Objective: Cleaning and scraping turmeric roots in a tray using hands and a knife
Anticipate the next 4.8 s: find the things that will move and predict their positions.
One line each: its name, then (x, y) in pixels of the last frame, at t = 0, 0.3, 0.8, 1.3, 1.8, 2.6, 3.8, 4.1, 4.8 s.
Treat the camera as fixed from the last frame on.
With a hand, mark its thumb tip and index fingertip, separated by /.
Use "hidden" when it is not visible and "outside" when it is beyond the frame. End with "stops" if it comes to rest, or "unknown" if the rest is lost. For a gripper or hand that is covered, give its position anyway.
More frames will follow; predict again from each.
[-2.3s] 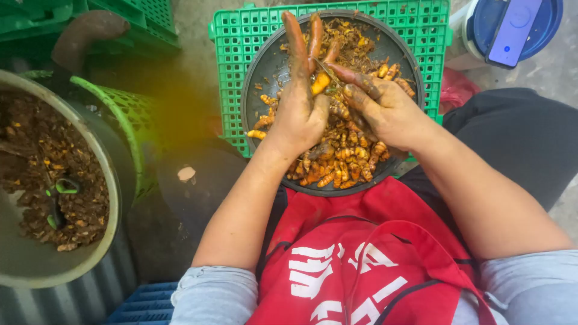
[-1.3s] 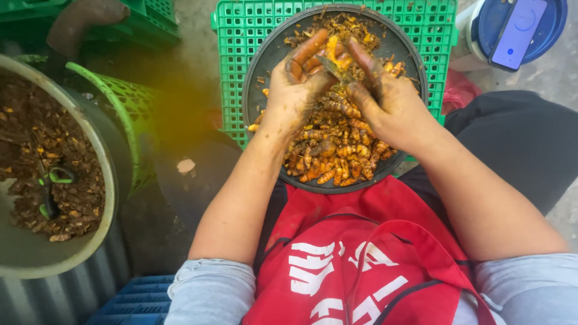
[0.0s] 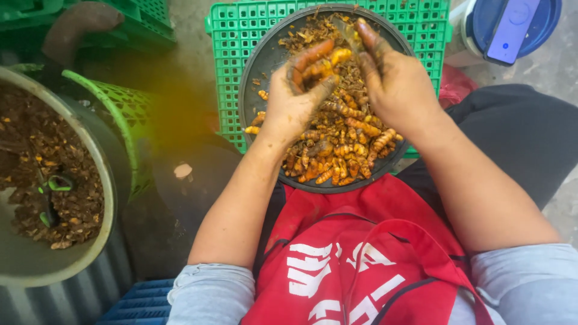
small metal knife: (352, 43) (341, 66) (362, 54) (357, 89) (345, 59) (341, 85) (345, 54) (358, 63) (350, 60)
branched turmeric root: (332, 60) (332, 60) (333, 67) (328, 80) (324, 71) (330, 73) (333, 72) (326, 65) (331, 69)
left hand: (337, 83)/(329, 45) (337, 77)/(327, 51) (325, 65)/(319, 32) (325, 62)/(335, 57) (321, 56)/(326, 54) (328, 74)/(320, 53) (328, 73)/(320, 61) (321, 68)/(326, 49) (327, 82)/(334, 54)
right hand: (362, 57)/(362, 21) (351, 80)/(353, 35) (373, 68)/(366, 62) (361, 103)/(348, 63) (357, 81)/(359, 36) (355, 95)/(350, 42) (358, 71)/(346, 39) (358, 78)/(360, 32) (358, 75)/(356, 36)

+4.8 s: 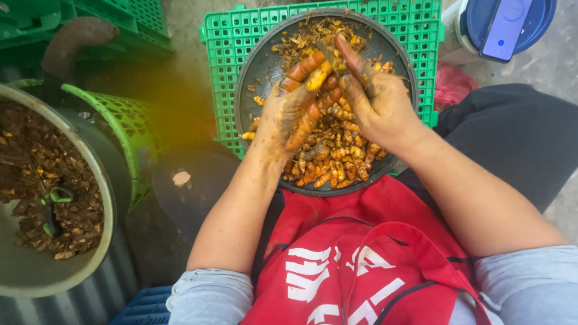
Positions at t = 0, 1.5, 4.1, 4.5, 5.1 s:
small metal knife: (336, 65) (325, 75) (339, 117) (344, 119) (358, 95)
left hand: (314, 87)/(321, 59) (321, 83)/(311, 83) outside unknown
right hand: (345, 80)/(341, 41) (340, 88)/(342, 38) (341, 125)/(356, 121) (352, 123)/(362, 119) (370, 107)/(372, 99)

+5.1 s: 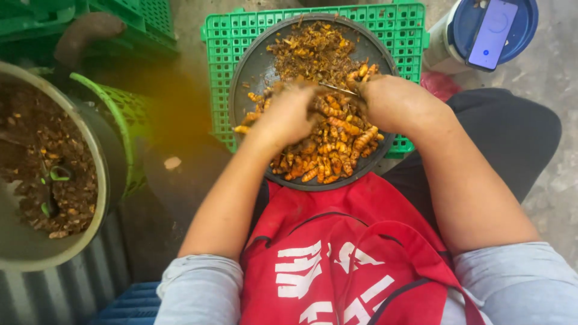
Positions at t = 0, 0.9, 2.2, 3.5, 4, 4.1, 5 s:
small metal knife: (345, 91) (346, 84) (323, 54) (338, 58) (328, 66) (323, 68) (322, 55)
small turmeric root: hidden hidden (310, 62) (318, 58) (316, 60) (317, 58) (310, 49)
left hand: (321, 119)/(323, 90) (296, 119)/(292, 105) (313, 60)/(316, 47) (313, 58)/(317, 43) (313, 61)/(314, 52) (310, 62)/(314, 50) (305, 52)/(311, 37)
right hand: (355, 102)/(359, 96) (363, 106)/(366, 94) (304, 73)/(333, 63) (313, 79)/(339, 63) (312, 75)/(340, 73) (312, 73)/(336, 77) (325, 64)/(323, 42)

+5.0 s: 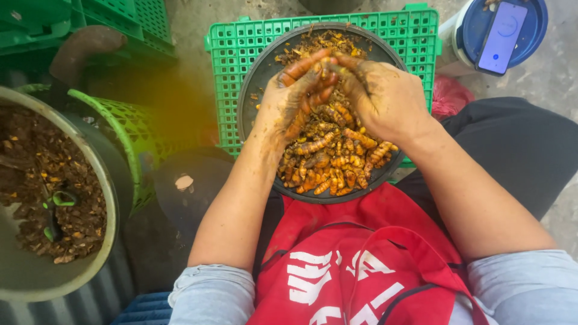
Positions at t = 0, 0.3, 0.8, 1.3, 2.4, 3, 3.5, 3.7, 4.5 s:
small metal knife: (340, 74) (326, 88) (325, 86) (328, 83) (356, 77) (336, 78) (338, 79) (334, 81) (339, 68)
left hand: (321, 71)/(325, 54) (317, 89)/(322, 56) (318, 82)/(320, 63) (320, 84)/(326, 55) (323, 79)/(325, 58) (325, 81)/(315, 74) (326, 79)/(317, 70) (325, 80)/(316, 73) (326, 79)/(315, 66)
right hand: (344, 85)/(339, 60) (336, 96)/(336, 50) (337, 98)/(331, 58) (338, 96)/(334, 53) (347, 76)/(332, 50) (348, 87)/(336, 56) (347, 84)/(333, 55) (343, 90)/(334, 56) (342, 69)/(330, 74)

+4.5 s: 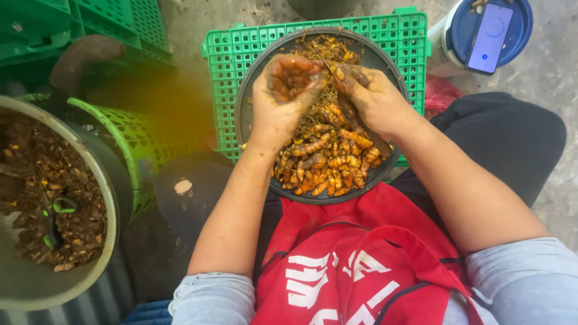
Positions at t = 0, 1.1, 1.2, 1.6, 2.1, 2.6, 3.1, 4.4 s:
small metal knife: (332, 71) (319, 90) (318, 92) (318, 81) (321, 82) (328, 73) (317, 90) (316, 88)
small turmeric root: (327, 72) (310, 73) (311, 74) (307, 75) (312, 75) (316, 76) (301, 72) (310, 78)
left hand: (321, 83)/(309, 70) (308, 79)/(313, 61) (308, 76)/(314, 61) (310, 82)/(313, 63) (307, 81)/(309, 69) (311, 82)/(310, 63) (302, 75)/(297, 54) (308, 84)/(304, 72)
right hand: (335, 73)/(325, 77) (327, 98)/(321, 58) (328, 100)/(321, 60) (330, 94)/(320, 57) (328, 94)/(319, 58) (330, 74)/(315, 56) (325, 96)/(319, 58) (323, 97)/(315, 60)

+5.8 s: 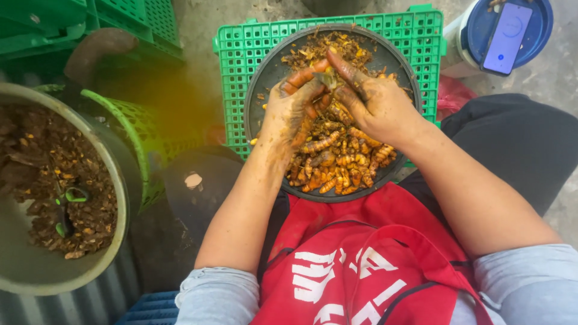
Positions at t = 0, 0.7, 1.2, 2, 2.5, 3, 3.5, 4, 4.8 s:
small metal knife: (329, 81) (334, 83) (332, 82) (343, 83) (351, 121) (357, 96) (374, 93) (373, 99) (367, 67)
small turmeric root: (323, 73) (326, 71) (325, 88) (320, 99) hidden hidden hidden hidden hidden
left hand: (322, 83)/(323, 69) (320, 78)/(324, 61) (330, 88)/(333, 76) (332, 117)/(326, 99) (335, 28)/(326, 24) (308, 127)/(315, 67) (307, 132)/(347, 68) (310, 104)/(306, 74) (330, 83)/(328, 72)
right hand: (340, 91)/(331, 52) (341, 89)/(336, 55) (338, 88)/(331, 52) (350, 89)/(340, 73) (354, 129)/(365, 110) (384, 117)/(368, 57) (387, 114)/(386, 37) (399, 120)/(380, 94) (372, 85)/(366, 73)

